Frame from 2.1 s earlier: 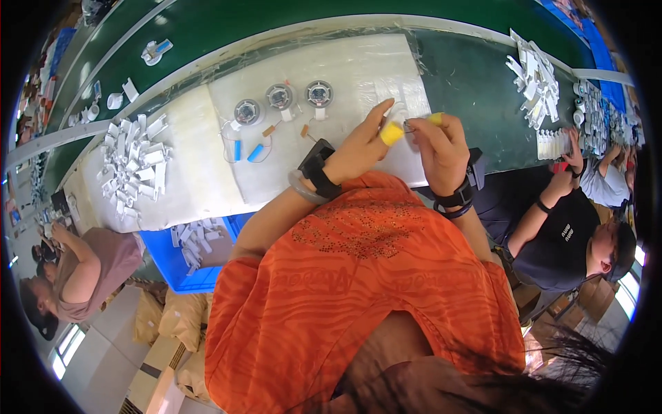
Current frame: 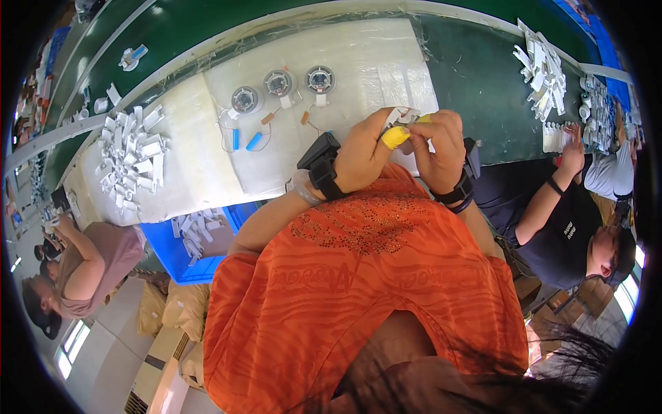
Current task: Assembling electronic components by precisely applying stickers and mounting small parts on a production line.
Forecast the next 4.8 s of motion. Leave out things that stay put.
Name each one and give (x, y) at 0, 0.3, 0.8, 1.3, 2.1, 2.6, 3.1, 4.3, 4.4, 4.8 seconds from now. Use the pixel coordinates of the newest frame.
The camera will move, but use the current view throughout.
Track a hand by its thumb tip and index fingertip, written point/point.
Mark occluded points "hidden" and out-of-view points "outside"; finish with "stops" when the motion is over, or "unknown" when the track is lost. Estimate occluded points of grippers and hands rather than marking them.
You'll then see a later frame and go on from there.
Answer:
white fan assembly with blue battery: (400, 120) (394, 117) (231, 29) (195, 50) stops
white plastic handle shell: hidden hidden hidden (531, 22) (531, 22) (514, 17) (477, 12) (304, 140) (275, 148) (262, 152)
small yellow sticker backing: hidden hidden hidden hidden hidden hidden hidden (373, 83) (394, 82) (395, 85)
left hand: (396, 135)/(405, 118) (384, 119)/(394, 114) (211, 24)/(226, 22) (194, 76)/(185, 70) (232, 63)/(237, 57) (242, 76)/(246, 70) (366, 65)/(379, 72) (312, 110)/(336, 116) (288, 120)/(309, 119) (271, 132)/(282, 116)
right hand: (410, 133)/(413, 127) (401, 129)/(405, 121) (487, 81)/(501, 68) (524, 44)/(536, 38) (497, 70)/(501, 64) (511, 37)/(507, 27) (451, 56)/(447, 47) (380, 97)/(382, 96) (394, 81)/(396, 81) (324, 142)/(336, 130)

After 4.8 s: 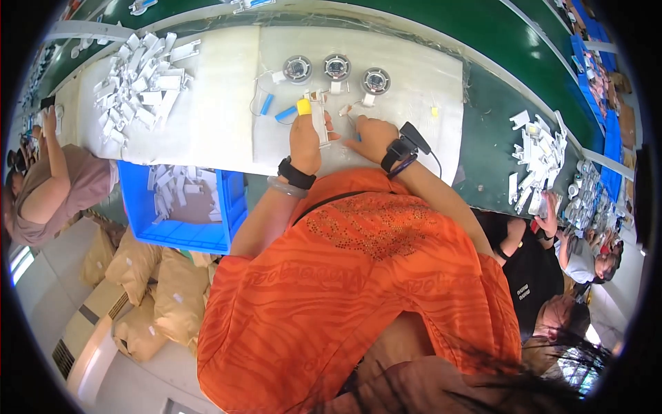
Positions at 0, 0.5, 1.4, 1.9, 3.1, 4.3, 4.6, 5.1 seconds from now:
white plastic handle shell: (319, 122) (323, 128) (345, 132) (345, 128) (399, 116) (403, 119) (404, 120) (404, 125)
round white fan head: (375, 81) (375, 81) (375, 81) (381, 81) hidden (422, 123) stops
blue wired battery: (356, 140) (350, 138) (346, 146) (341, 149) hidden hidden hidden hidden
left hand: (311, 111)/(324, 100) (315, 117)/(331, 111) (337, 123)/(350, 124) (349, 131)/(352, 120) (391, 137)/(403, 113) (407, 140)/(407, 116) (407, 138)/(411, 112) (404, 141)/(409, 121)
right hand: (350, 140)/(364, 133) (353, 130)/(356, 127) (349, 136)/(352, 118) (368, 114)/(357, 110) (410, 139)/(412, 129) stops

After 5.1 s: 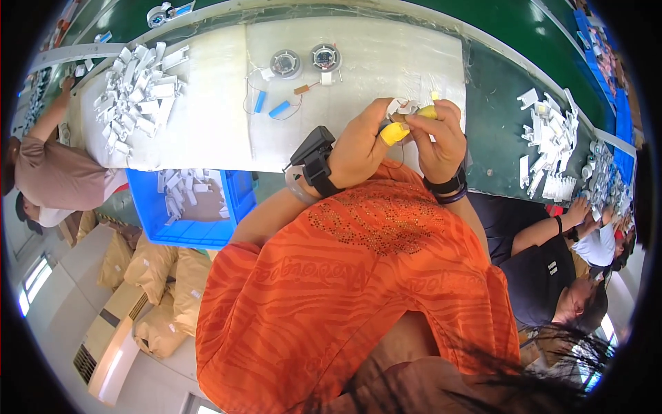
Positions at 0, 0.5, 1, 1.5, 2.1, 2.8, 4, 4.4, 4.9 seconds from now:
white plastic handle shell: (398, 111) (399, 101) (392, 2) outside stops
round white fan head: (413, 112) (410, 108) (381, 12) outside stops
blue wired battery: hidden hidden (389, 5) outside stops
white plastic handle shell: (524, 171) (524, 171) (524, 171) (501, 141) (394, 99) (384, 109) (283, 153) (300, 148) (291, 141)
blue wired battery: (279, 109) (279, 109) (279, 109) (279, 109) (279, 109) (279, 109) (289, 142) (298, 148) (291, 150)
left hand: (396, 129)/(400, 107) (390, 114)/(398, 106) outside (371, 36)/(378, 37) (383, 76)/(398, 88) (378, 92)/(389, 99) (299, 154)/(294, 131) (306, 122)/(322, 130) (303, 129)/(316, 128)
right hand: (409, 125)/(409, 118) (402, 123)/(402, 116) (492, 134)/(505, 126) (487, 144)/(492, 142) (396, 130)/(395, 120) (385, 129)/(385, 127) (310, 143)/(301, 136) (318, 143)/(308, 141) (329, 121)/(315, 113)

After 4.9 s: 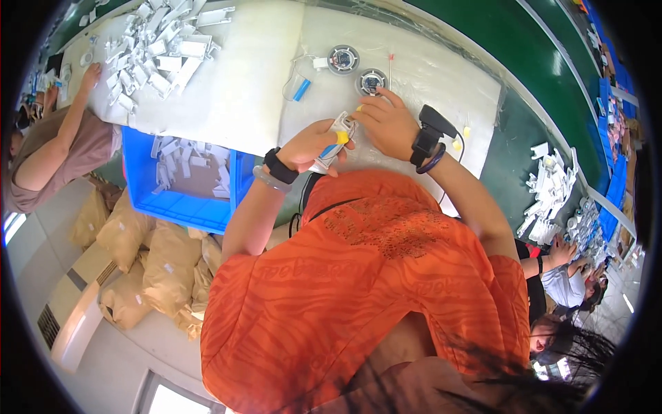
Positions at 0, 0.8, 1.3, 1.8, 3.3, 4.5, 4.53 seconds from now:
white plastic handle shell: (334, 143) (413, 136) (446, 141) (445, 145) (436, 146) (428, 149) (429, 150)
round white fan head: (372, 83) (449, 129) (463, 148) (458, 146) (445, 150) (434, 153) (435, 154)
blue wired battery: (329, 151) (387, 150) (429, 151) (425, 156) hidden hidden hidden
left hand: (345, 132)/(354, 133) (415, 140)/(424, 115) (434, 162)/(451, 129) (430, 163)/(451, 136) (443, 160)/(450, 144) (445, 169)/(451, 151) (445, 172)/(451, 153)
right hand: (369, 130)/(358, 118) (436, 145)/(438, 135) (455, 163)/(462, 158) (454, 163)/(461, 160) (451, 165)/(458, 160) (447, 171)/(456, 167) (447, 172)/(456, 169)

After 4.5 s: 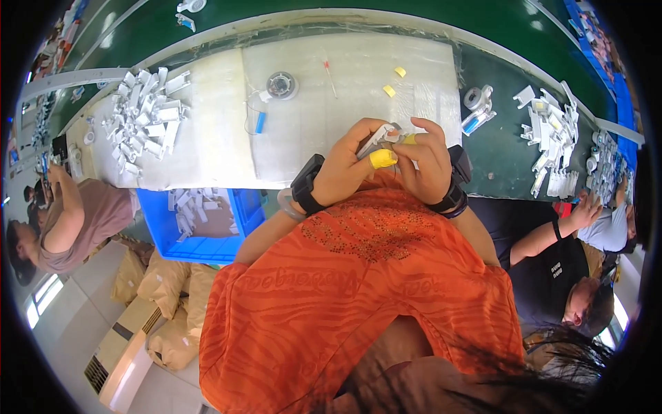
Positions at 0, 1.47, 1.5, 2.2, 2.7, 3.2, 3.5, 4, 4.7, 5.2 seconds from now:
white plastic handle shell: (379, 138) (366, 145) (367, 144) outside stops
round white fan head: (401, 139) hidden hidden outside stops
blue wired battery: hidden (364, 151) (363, 150) outside stops
white fan assembly with blue battery: (477, 119) (477, 119) (477, 119) (476, 116) (445, 132) (403, 146) (399, 136) (383, 129) (400, 130) (403, 133)
left hand: (388, 153)/(390, 133) (368, 132)/(377, 126) (367, 127)/(377, 123) (318, 31)/(318, 18) (432, 143)/(440, 115) (391, 157)/(388, 139) (392, 146)/(390, 134) (384, 116)/(396, 108) (388, 144)/(406, 124) (391, 146)/(406, 126)
right hand: (397, 152)/(398, 146) (381, 145)/(380, 133) (383, 143)/(383, 129) (485, 116)/(482, 109) (459, 137)/(459, 127) (417, 164)/(412, 151) (422, 142)/(421, 131) (413, 135)/(415, 125) (411, 147)/(413, 140) (412, 147)/(413, 141)

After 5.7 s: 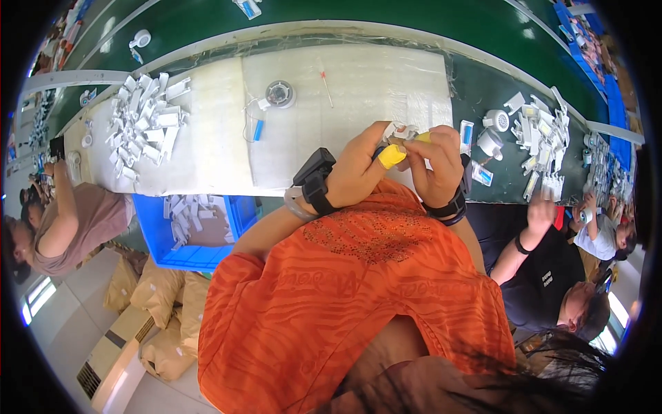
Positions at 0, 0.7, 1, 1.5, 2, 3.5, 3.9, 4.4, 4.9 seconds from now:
white fan assembly with blue battery: (397, 135) (404, 113) (369, 85) (242, 7) stops
white fan assembly with blue battery: (483, 168) (483, 168) (483, 168) (484, 144) (483, 157) (393, 127) (397, 134) (405, 134) (409, 137)
left hand: (391, 151)/(401, 130) (389, 142)/(400, 135) (347, 74)/(360, 80) (287, 39)/(289, 32) (381, 132)/(394, 131) (377, 135)/(390, 124) (391, 137)/(401, 131) (390, 155)/(403, 137) (395, 157)/(404, 137)
right hand: (407, 151)/(410, 143) (403, 150)/(406, 145) (436, 133)/(439, 124) (477, 165)/(474, 156) (486, 168)/(485, 162) (415, 151)/(416, 141) stops

